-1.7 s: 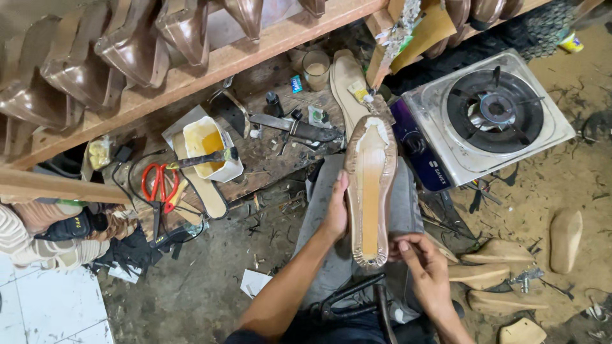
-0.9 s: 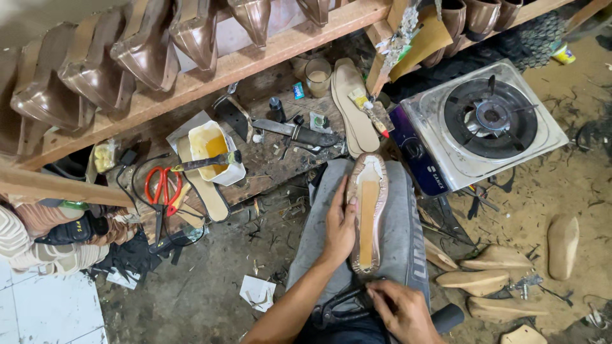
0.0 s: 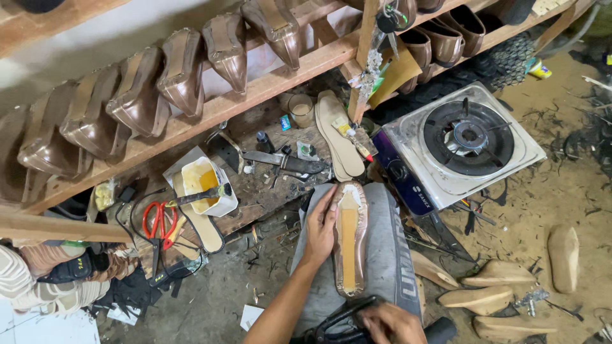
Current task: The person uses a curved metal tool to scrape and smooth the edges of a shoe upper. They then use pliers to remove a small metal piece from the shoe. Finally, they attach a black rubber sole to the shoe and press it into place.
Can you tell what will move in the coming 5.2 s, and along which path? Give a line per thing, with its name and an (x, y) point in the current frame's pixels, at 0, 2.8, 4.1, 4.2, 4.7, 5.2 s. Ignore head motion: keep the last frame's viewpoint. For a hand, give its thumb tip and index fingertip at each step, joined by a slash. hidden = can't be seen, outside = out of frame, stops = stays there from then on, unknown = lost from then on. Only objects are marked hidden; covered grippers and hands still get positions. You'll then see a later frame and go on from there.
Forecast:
bronze shoe on wooden last: (350, 238) (350, 295) stops
black rubber sole: hidden hidden (355, 198) (351, 206) (344, 191) (351, 204)
black rubber sole: hidden hidden (378, 183) (376, 187) (373, 177) (393, 180)
left hand: (336, 206)/(334, 186) (378, 214)/(416, 181) (334, 213)/(381, 192) (326, 209)/(381, 187) (314, 201)/(375, 173) (343, 203)/(352, 184)

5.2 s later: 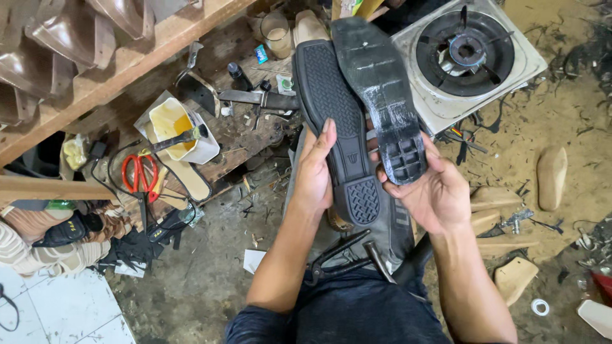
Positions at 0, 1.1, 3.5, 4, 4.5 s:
bronze shoe on wooden last: (338, 219) hidden (342, 174) stops
black rubber sole: (337, 129) (353, 151) hidden hidden hidden
black rubber sole: (381, 96) (363, 148) hidden (470, 14) (404, 68)
black rubber sole: hidden (343, 154) outside stops
left hand: (328, 127)/(336, 108) (337, 135)/(329, 107) (330, 154)/(325, 132) (338, 153)/(329, 127) (333, 155)/(325, 130)
right hand: (432, 153)/(401, 127) (368, 214)/(388, 145) unknown

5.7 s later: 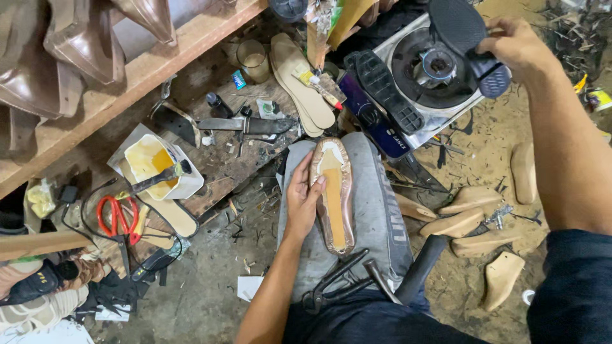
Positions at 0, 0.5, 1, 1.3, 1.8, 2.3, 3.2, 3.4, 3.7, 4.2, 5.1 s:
bronze shoe on wooden last: (334, 195) (334, 195) (333, 196) (334, 198) (282, 188) (290, 190) (288, 169) (289, 168) (286, 172) (280, 193) (251, 181)
black rubber sole: (469, 43) (469, 37) (469, 30) (480, 65) (463, 94) (351, 179) (311, 203) (312, 205) (308, 209) (297, 231) (262, 215)
left hand: (324, 178)/(313, 152) (324, 179)/(312, 153) (333, 183)/(318, 155) (337, 195)/(316, 163) (288, 184)/(255, 151) (239, 166)/(278, 132) (300, 180)/(287, 148) (300, 181)/(291, 151) (296, 182)/(289, 153) (280, 206)/(278, 178) (227, 188)/(226, 169)

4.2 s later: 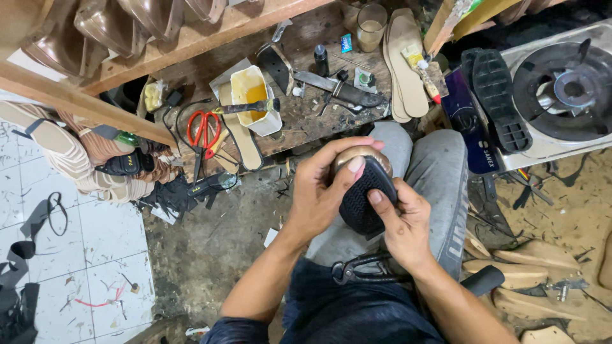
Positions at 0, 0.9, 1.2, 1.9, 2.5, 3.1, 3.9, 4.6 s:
bronze shoe on wooden last: (361, 157) (335, 138) (336, 133) (406, 179) (409, 200) (405, 201) (408, 193) (424, 205)
black rubber sole: (363, 198) (332, 173) (332, 169) (408, 207) (403, 252) (400, 245) (403, 228) (423, 230)
left hand: (363, 163)/(370, 138) (315, 134)/(320, 117) (331, 146)/(319, 113) (367, 208)/(346, 186) (398, 232)/(395, 211) (398, 223)/(391, 211) (400, 212)/(389, 196) (435, 243)/(435, 189)
right hand: (373, 193)/(376, 202) (347, 185)/(358, 197) (349, 179)/(357, 193) (439, 221)/(459, 204) (414, 250)/(438, 219) (416, 237)/(429, 221) (413, 222)/(442, 196) (424, 261)/(492, 212)

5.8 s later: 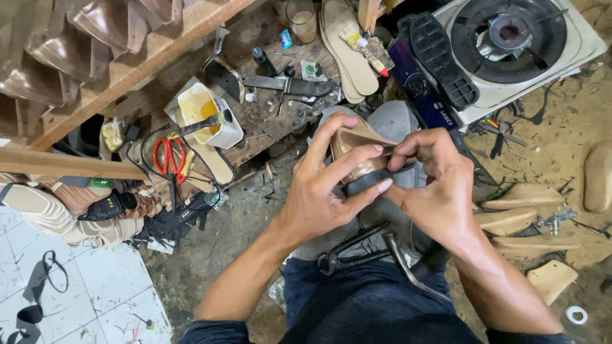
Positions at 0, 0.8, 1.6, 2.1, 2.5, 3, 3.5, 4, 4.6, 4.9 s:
bronze shoe on wooden last: (361, 153) (332, 151) (346, 149) (355, 146) (353, 154) (357, 155) (360, 161) (393, 125) (359, 156) (363, 155)
black rubber sole: (367, 183) (335, 179) (347, 167) (366, 162) (372, 166) (374, 170) (377, 173) (397, 142) (344, 191) (348, 194)
left hand: (382, 184)/(374, 150) (339, 183)/(328, 156) (349, 170)/(328, 147) (352, 170)/(332, 148) (383, 164)/(376, 139) (393, 168)/(391, 144) (400, 176)/(395, 146) (384, 156)/(374, 119) (357, 202)/(349, 157) (358, 205)/(351, 157)
right hand: (380, 177)/(399, 154) (347, 177)/(354, 159) (371, 166)/(380, 153) (387, 162)/(397, 141) (402, 164)/(413, 147) (402, 169)/(408, 140) (411, 169)/(408, 151) (402, 173)/(427, 97) (364, 200)/(364, 181) (365, 202)/(363, 183)

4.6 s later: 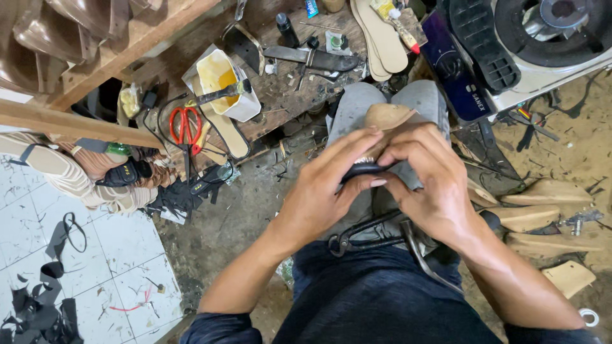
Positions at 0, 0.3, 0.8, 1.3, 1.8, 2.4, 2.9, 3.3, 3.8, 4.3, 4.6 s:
bronze shoe on wooden last: (386, 134) (391, 133) (398, 134) (392, 138) (377, 137) (368, 131) (384, 132) (385, 134) (381, 134) (376, 133) (371, 138)
black rubber sole: (367, 170) (371, 173) (374, 174) (363, 178) (364, 166) (366, 156) (390, 156) (396, 155) (393, 153) (387, 151) (379, 161)
left hand: (380, 181)/(377, 133) (381, 185)/(378, 133) (386, 183)/(384, 152) (373, 184)/(371, 147) (355, 169)/(352, 141) (342, 157)/(338, 129) (395, 170)/(387, 151) (406, 167)/(394, 153) (403, 163)/(390, 150) (397, 160)/(389, 143) (373, 169)/(369, 156)
right hand: (386, 181)/(389, 161) (388, 182)/(389, 162) (389, 184)/(393, 168) (383, 180)/(391, 167) (369, 174)/(381, 155) (393, 169)/(401, 122) (422, 163)/(437, 136) (426, 164)/(434, 144) (413, 153)/(433, 115) (408, 157)/(411, 124) (400, 172)/(394, 131)

